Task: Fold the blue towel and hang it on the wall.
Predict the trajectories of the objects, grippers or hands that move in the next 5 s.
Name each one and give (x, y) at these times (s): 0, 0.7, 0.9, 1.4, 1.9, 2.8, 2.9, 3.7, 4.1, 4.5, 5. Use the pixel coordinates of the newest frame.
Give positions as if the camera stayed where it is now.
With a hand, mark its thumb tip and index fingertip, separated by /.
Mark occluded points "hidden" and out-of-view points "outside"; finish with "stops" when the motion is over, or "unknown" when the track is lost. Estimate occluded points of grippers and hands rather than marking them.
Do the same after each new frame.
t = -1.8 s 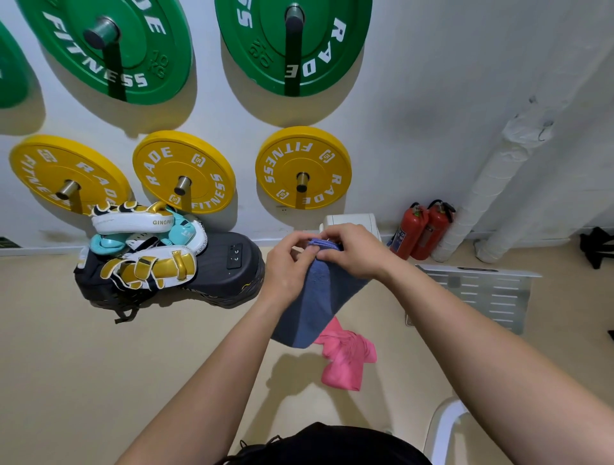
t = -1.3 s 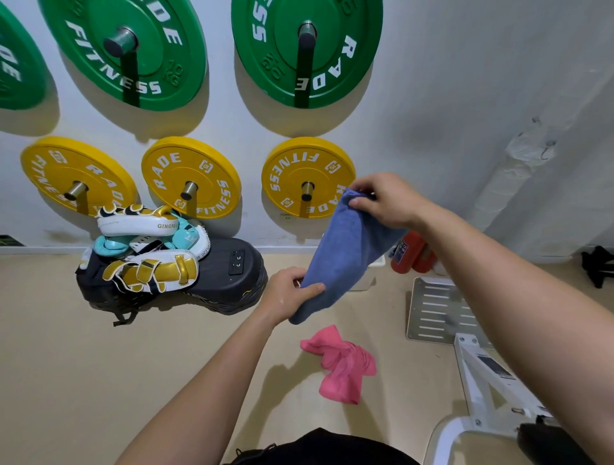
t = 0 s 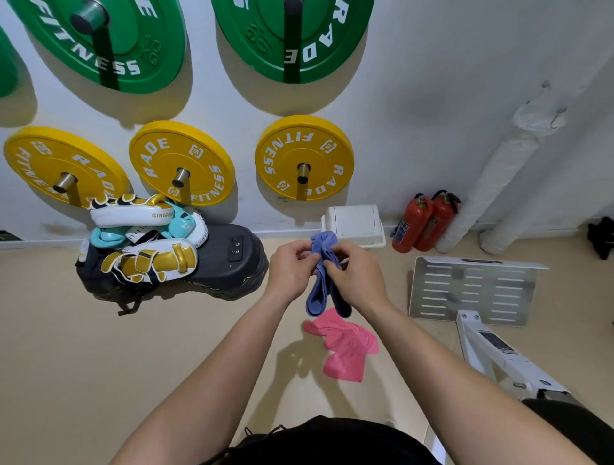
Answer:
blue towel: (325, 271) (303, 285) (304, 287) (321, 258) (384, 217) (484, 212) (479, 211) (566, 129) outside outside outside
left hand: (315, 259)/(324, 251) (294, 263)/(309, 257) (285, 259)/(298, 250) (314, 254)/(300, 242) (371, 208)/(347, 183) (472, 204)/(467, 194) (475, 199)/(469, 190) (570, 101)/(553, 97) outside outside outside
right hand: (324, 262)/(324, 258) (322, 295)/(318, 253) (334, 287)/(334, 274) (346, 229)/(343, 223) (401, 237)/(401, 219) (505, 214)/(499, 198) (497, 204)/(494, 197) (593, 118)/(605, 114) outside outside outside

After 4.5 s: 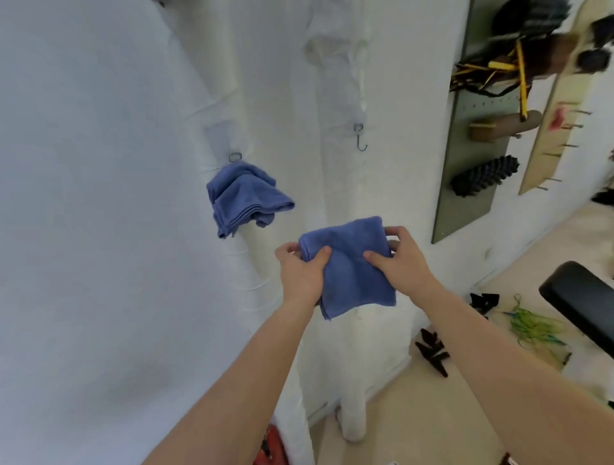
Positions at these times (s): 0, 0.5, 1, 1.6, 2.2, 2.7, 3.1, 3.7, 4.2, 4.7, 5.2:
blue towel: (349, 267) (372, 162) (367, 160) (370, 161) (368, 162) (366, 166) (367, 165) (365, 156) (362, 155) (362, 163) (362, 163)
left hand: (325, 249)/(303, 249) (345, 153)/(340, 156) (350, 152)/(347, 139) (361, 161)/(356, 143) (356, 156)/(356, 142) (355, 158)/(357, 144) (357, 159)/(358, 145) (356, 164)/(344, 138) (357, 184)/(346, 163) (331, 260)/(313, 216) outside/(108, 458)
right hand: (367, 253)/(379, 233) (391, 142)/(398, 136) (376, 153)/(376, 152) (371, 158)/(368, 145) (369, 156)/(363, 132) (367, 158)/(364, 148) (368, 159)/(365, 146) (378, 150)/(382, 144) (377, 172)/(379, 173) (373, 245)/(379, 211) outside

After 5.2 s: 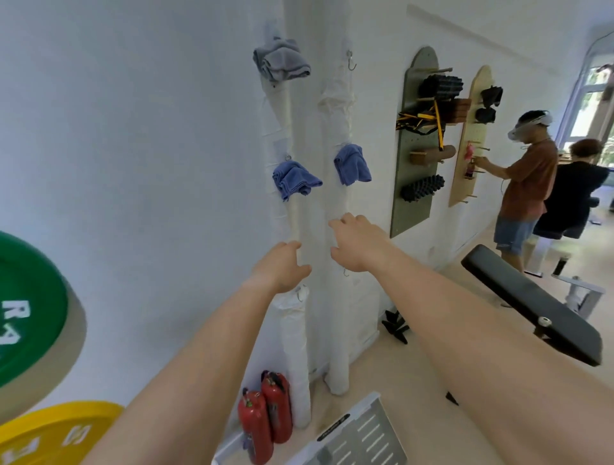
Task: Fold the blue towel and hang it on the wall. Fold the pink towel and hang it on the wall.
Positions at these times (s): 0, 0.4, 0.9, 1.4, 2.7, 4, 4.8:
left hand: (309, 266)/(297, 241) (289, 391)/(277, 357) outside outside outside outside outside
right hand: (336, 246)/(336, 227) (323, 370)/(320, 340) outside outside outside outside outside

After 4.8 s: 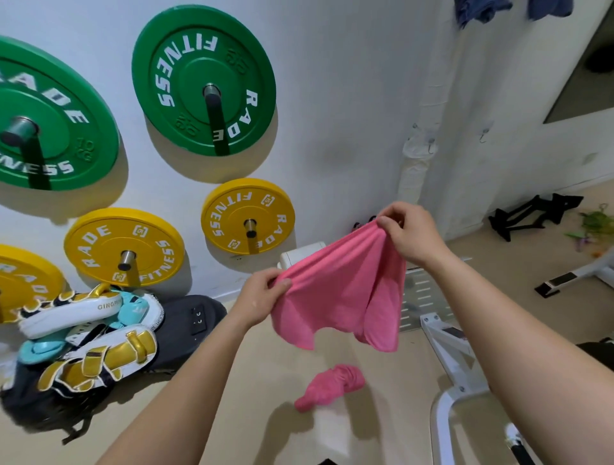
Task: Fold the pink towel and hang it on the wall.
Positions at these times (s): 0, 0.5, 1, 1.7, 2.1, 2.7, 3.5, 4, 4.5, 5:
pink towel: (343, 290) (334, 286) (322, 286) (322, 313) (325, 320) (314, 326) (317, 335) (313, 338) (302, 348) (297, 329)
left hand: (291, 279)/(292, 286) (332, 257)/(325, 251) (287, 246)/(282, 243) (313, 285)/(315, 279) (304, 298)/(304, 296) (309, 288)/(312, 285) (311, 306)/(324, 300) (322, 316)/(324, 305) (301, 311)/(307, 309) (268, 282)/(275, 280)
right hand: (381, 220)/(377, 224) (336, 255)/(336, 251) (376, 297)/(364, 296) (325, 284)/(319, 267) (340, 286)/(344, 290) (338, 302)/(319, 293) (316, 302)/(325, 306) (314, 303)/(339, 308) (310, 321)/(302, 317) (334, 330)/(325, 323)

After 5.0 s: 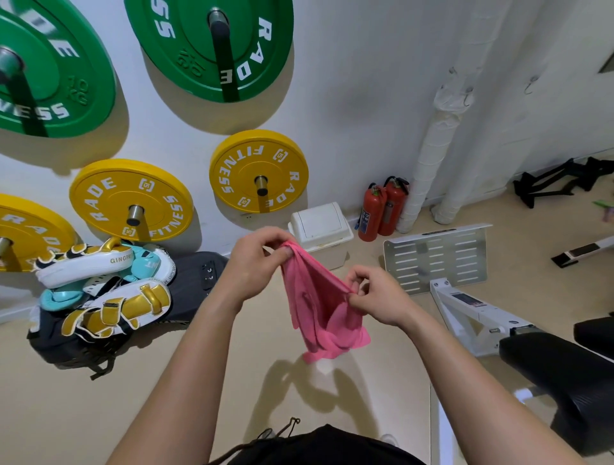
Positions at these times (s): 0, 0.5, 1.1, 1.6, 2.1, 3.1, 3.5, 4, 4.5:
pink towel: (321, 302) (308, 280) (327, 283) (340, 268) (337, 328) (326, 318) (325, 321) (332, 323) (315, 305)
left hand: (288, 250)/(297, 248) (252, 230)/(258, 229) (259, 226)/(262, 226) (284, 238)/(286, 239) (339, 285)/(344, 283) (316, 291)/(328, 289) (312, 294)/(322, 293) (304, 292)/(311, 293) (301, 272)/(310, 273)
right hand: (357, 302)/(348, 295) (378, 295)/(367, 295) (382, 267)/(392, 272) (401, 236)/(403, 244) (339, 283)/(343, 279) (332, 298)/(337, 292) (347, 312)/(341, 309) (369, 317)/(354, 303) (361, 316)/(345, 323)

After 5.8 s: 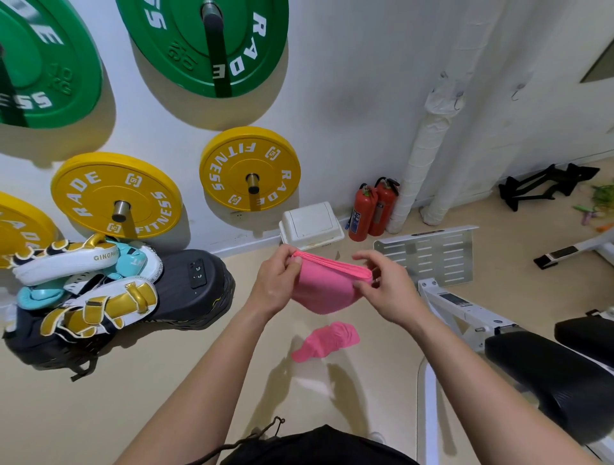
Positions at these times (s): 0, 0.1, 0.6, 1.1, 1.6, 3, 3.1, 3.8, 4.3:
pink towel: (326, 283) (332, 283) (326, 283) (347, 235) (328, 252) (345, 278) (362, 275) (480, 200) (488, 120)
left hand: (296, 258)/(301, 263) (305, 258)/(310, 260) (331, 272)/(320, 252) (295, 277)/(289, 281) (254, 229)/(253, 241) (342, 268)/(356, 257) (354, 260)/(367, 250) (451, 185)/(449, 182) (462, 113)/(457, 110)
right hand: (357, 285)/(350, 270) (367, 285)/(363, 287) (324, 241)/(331, 247) (386, 168)/(388, 176) (400, 215)/(403, 231) (360, 294)/(376, 257) (375, 294)/(381, 266) (512, 175)/(507, 176) (499, 116)/(515, 104)

